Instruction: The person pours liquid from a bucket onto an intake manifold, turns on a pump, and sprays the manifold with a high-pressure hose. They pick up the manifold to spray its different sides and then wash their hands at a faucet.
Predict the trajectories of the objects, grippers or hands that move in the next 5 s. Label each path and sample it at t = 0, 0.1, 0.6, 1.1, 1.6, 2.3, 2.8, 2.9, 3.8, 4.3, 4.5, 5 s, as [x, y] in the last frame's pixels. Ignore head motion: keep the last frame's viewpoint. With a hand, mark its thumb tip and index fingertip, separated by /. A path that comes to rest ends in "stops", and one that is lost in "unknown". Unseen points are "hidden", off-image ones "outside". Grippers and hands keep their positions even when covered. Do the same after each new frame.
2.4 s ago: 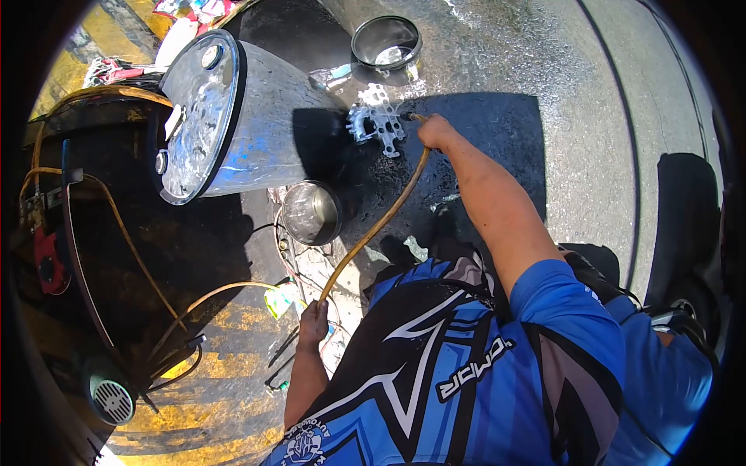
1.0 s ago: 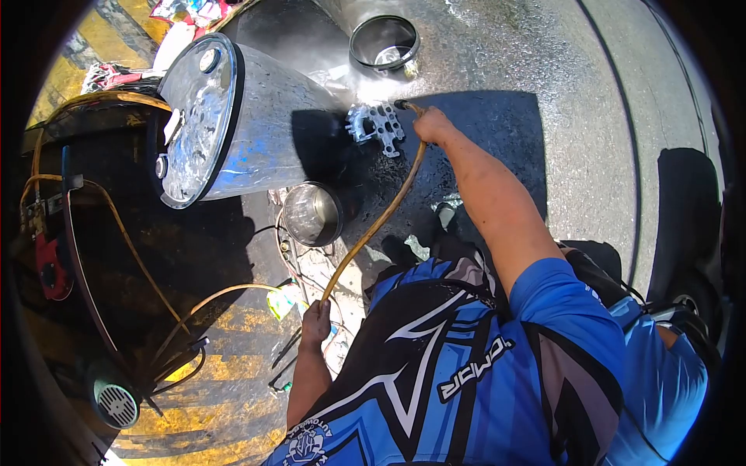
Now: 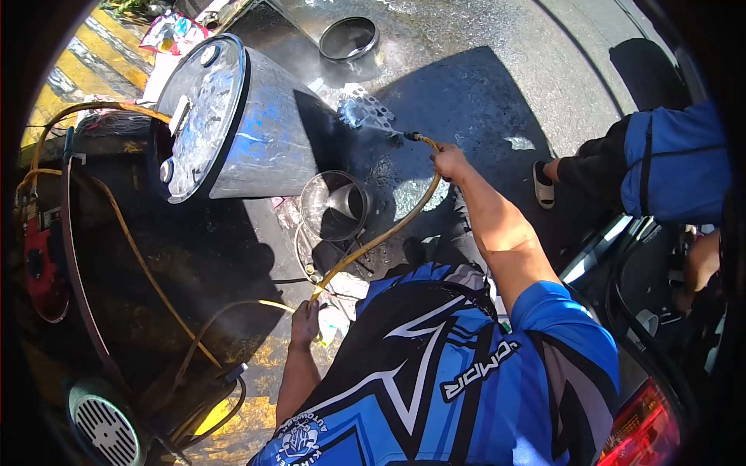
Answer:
yellow pressure hose with spray nozzle: [399, 226] [398, 244] [405, 278] [407, 278] [408, 270] [443, 184] [384, 96] [372, 88] [401, 72] [411, 76] [414, 77] [424, 82]
left hand: [316, 302]/[316, 309] [312, 311]/[312, 318] [306, 310]/[304, 314] [313, 305]/[308, 313] [313, 300]/[308, 306] [327, 243]/[324, 254] [343, 134]/[334, 139] [345, 106]/[339, 111] [349, 109]/[339, 125] [349, 99]/[341, 113] [347, 89]/[341, 99] [354, 83]/[342, 92]
right hand: [433, 157]/[432, 149] [437, 180]/[433, 172] [454, 236]/[452, 228] [454, 239]/[451, 232] [453, 230]/[452, 226] [482, 142]/[481, 138] [398, 72]/[413, 66] [381, 70]/[396, 63] [402, 61]/[397, 65] [413, 66]/[409, 71] [415, 66]/[411, 71] [426, 71]/[422, 76]

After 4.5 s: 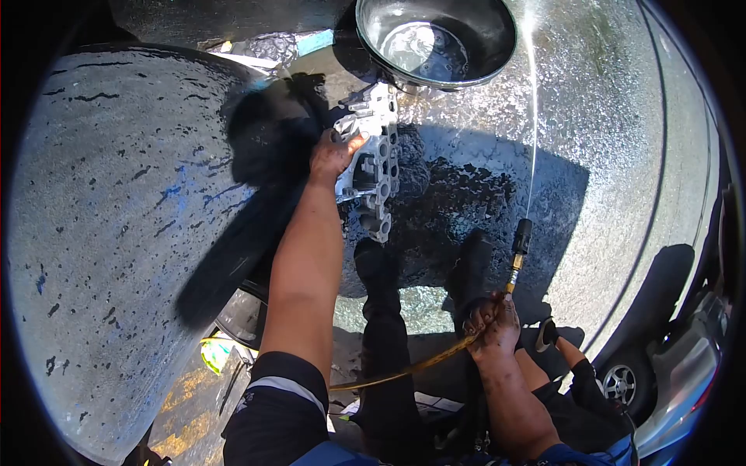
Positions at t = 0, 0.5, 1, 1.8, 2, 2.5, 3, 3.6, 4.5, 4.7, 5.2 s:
yellow pressure hose with spray nozzle: [484, 330] [488, 333] [506, 339] [522, 327] [523, 324] [522, 322] [532, 323] [524, 323] [515, 325] [518, 327] [531, 330]
silver intake manifold: [368, 154] [375, 158] [393, 158] [411, 121] [404, 108] [407, 114] [415, 108] [415, 108] [422, 94] [424, 92] [445, 77]
left hand: [356, 137]/[333, 137] [377, 140]/[343, 134] [407, 160]/[390, 130] [420, 133]/[428, 102] [417, 118]/[414, 82] [445, 126]/[454, 100] [464, 131]/[466, 99] [448, 116]/[435, 78] [456, 100]/[459, 71] [459, 100]/[466, 76] [457, 225]/[439, 192]
right hand: [509, 293]/[494, 294] [511, 300]/[498, 300] [526, 307]/[514, 309] [533, 301]/[522, 303] [533, 299]/[521, 301] [532, 295]/[520, 299] [539, 298]/[528, 300] [529, 298]/[518, 301] [522, 305]/[510, 306] [524, 306]/[513, 307] [539, 305]/[528, 307]

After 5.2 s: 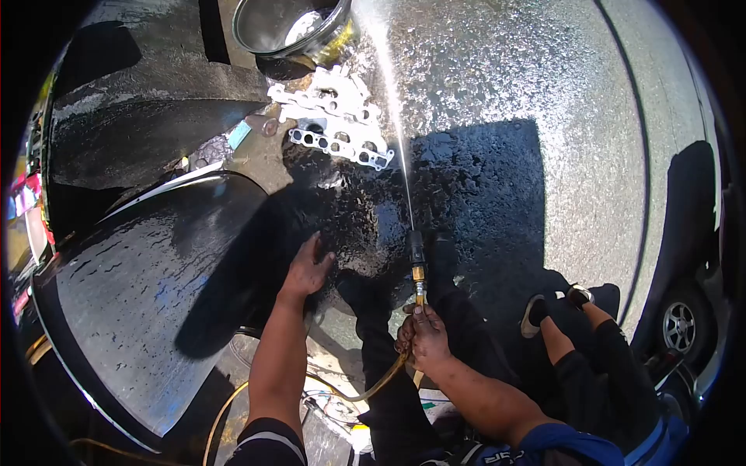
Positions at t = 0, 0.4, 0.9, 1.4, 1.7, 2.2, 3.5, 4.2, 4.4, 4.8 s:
yellow pressure hose with spray nozzle: [414, 332] [415, 369] [585, 386] hidden hidden [717, 222] [659, 182] [662, 200] [662, 230] [550, 410]
left hand: [331, 256]/[315, 235] [374, 431]/[366, 413] outside [670, 432]/[650, 444] unknown
right hand: [417, 306]/[406, 310] [454, 305]/[447, 295] [641, 231]/[632, 219] unknown

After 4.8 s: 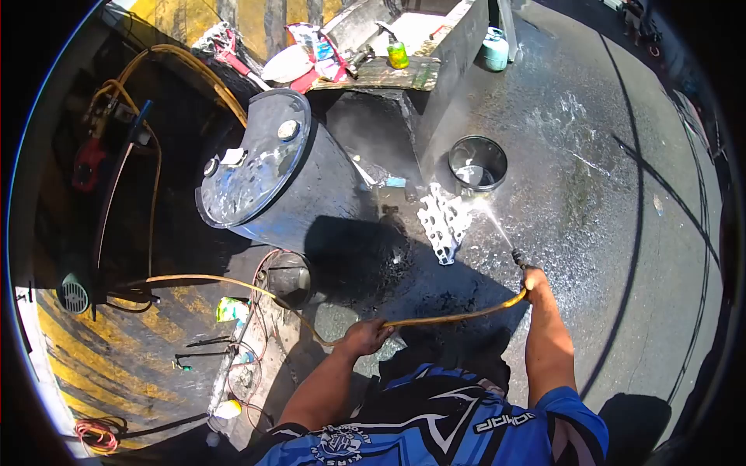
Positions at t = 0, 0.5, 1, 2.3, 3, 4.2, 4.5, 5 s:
yellow pressure hose with spray nozzle: [472, 315] [328, 259] [272, 206] [371, 152] [369, 155] [385, 216] [400, 227] [402, 236]
small silver valve body: [356, 58] [356, 58] [356, 58] [356, 58] [351, 55] [485, 257] [480, 255] [478, 235]
short dark metal pipe fitting: [351, 71] [351, 71] [351, 71] [351, 71] [359, 73] [473, 280] [473, 277] [477, 251]
left hand: [391, 329]/[383, 327] [289, 285]/[285, 281] [236, 232]/[234, 241] [350, 164]/[351, 163] [351, 165]/[353, 166] [372, 224]/[370, 226] [393, 232]/[387, 233] [396, 240]/[393, 240]
right hand: [525, 273]/[522, 275] [388, 209]/[384, 212] [319, 172]/[314, 175] [348, 54]/[363, 46] [359, 57]/[361, 58] [484, 259]/[487, 265] [480, 257]/[484, 260] [481, 249]/[489, 245]

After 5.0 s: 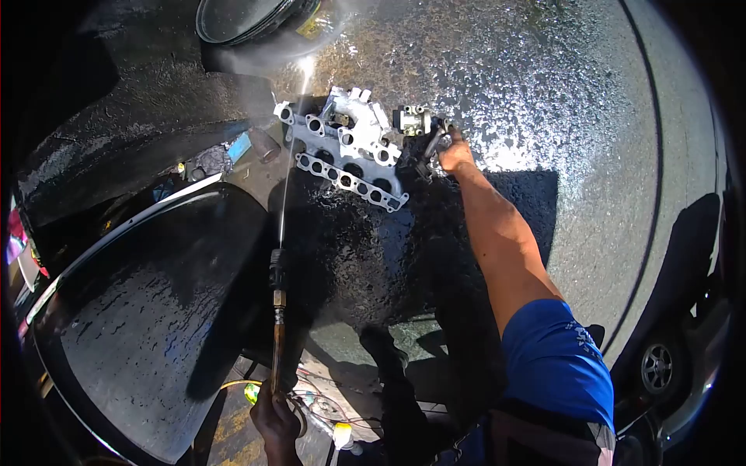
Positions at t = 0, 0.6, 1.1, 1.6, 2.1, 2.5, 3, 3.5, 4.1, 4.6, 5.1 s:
yellow pressure hose with spray nozzle: [277, 347] outside outside outside outside outside outside outside outside outside outside
left hand: [274, 394]/[273, 380] outside outside outside outside outside outside outside outside outside outside
right hand: [439, 153]/[448, 132] [291, 461]/outside outside outside outside outside outside outside outside outside outside

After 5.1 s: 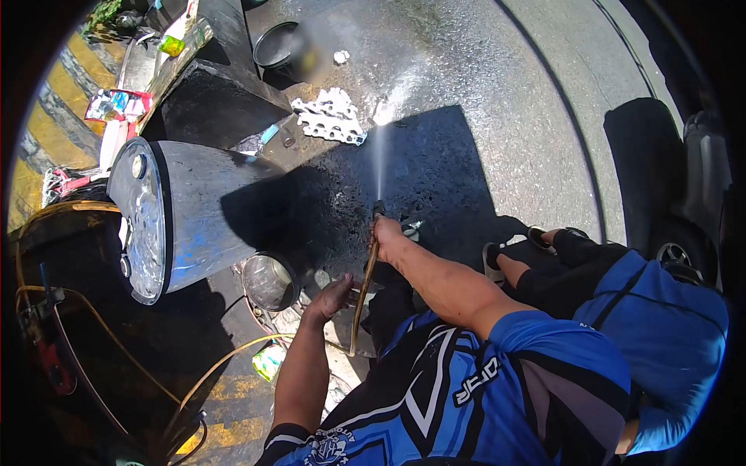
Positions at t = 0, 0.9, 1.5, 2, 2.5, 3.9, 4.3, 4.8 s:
yellow pressure hose with spray nozzle: [369, 268] [311, 280] [304, 278] [306, 274] [292, 267] [294, 274] [285, 282] [232, 318]
left hand: [350, 273]/[361, 287] [297, 309]/[301, 317] [289, 307]/[293, 314] [290, 304]/[294, 311] [279, 300]/[286, 307] [269, 306]/[275, 314] [263, 314]/[269, 319] [230, 355]/[238, 356]
right hand: [376, 213]/[371, 226] [324, 227]/[319, 238] [318, 228]/[312, 239] [320, 222]/[315, 234] [297, 206]/[294, 219] [313, 226]/[308, 231] [302, 230]/[296, 237] [224, 264]/[225, 276]

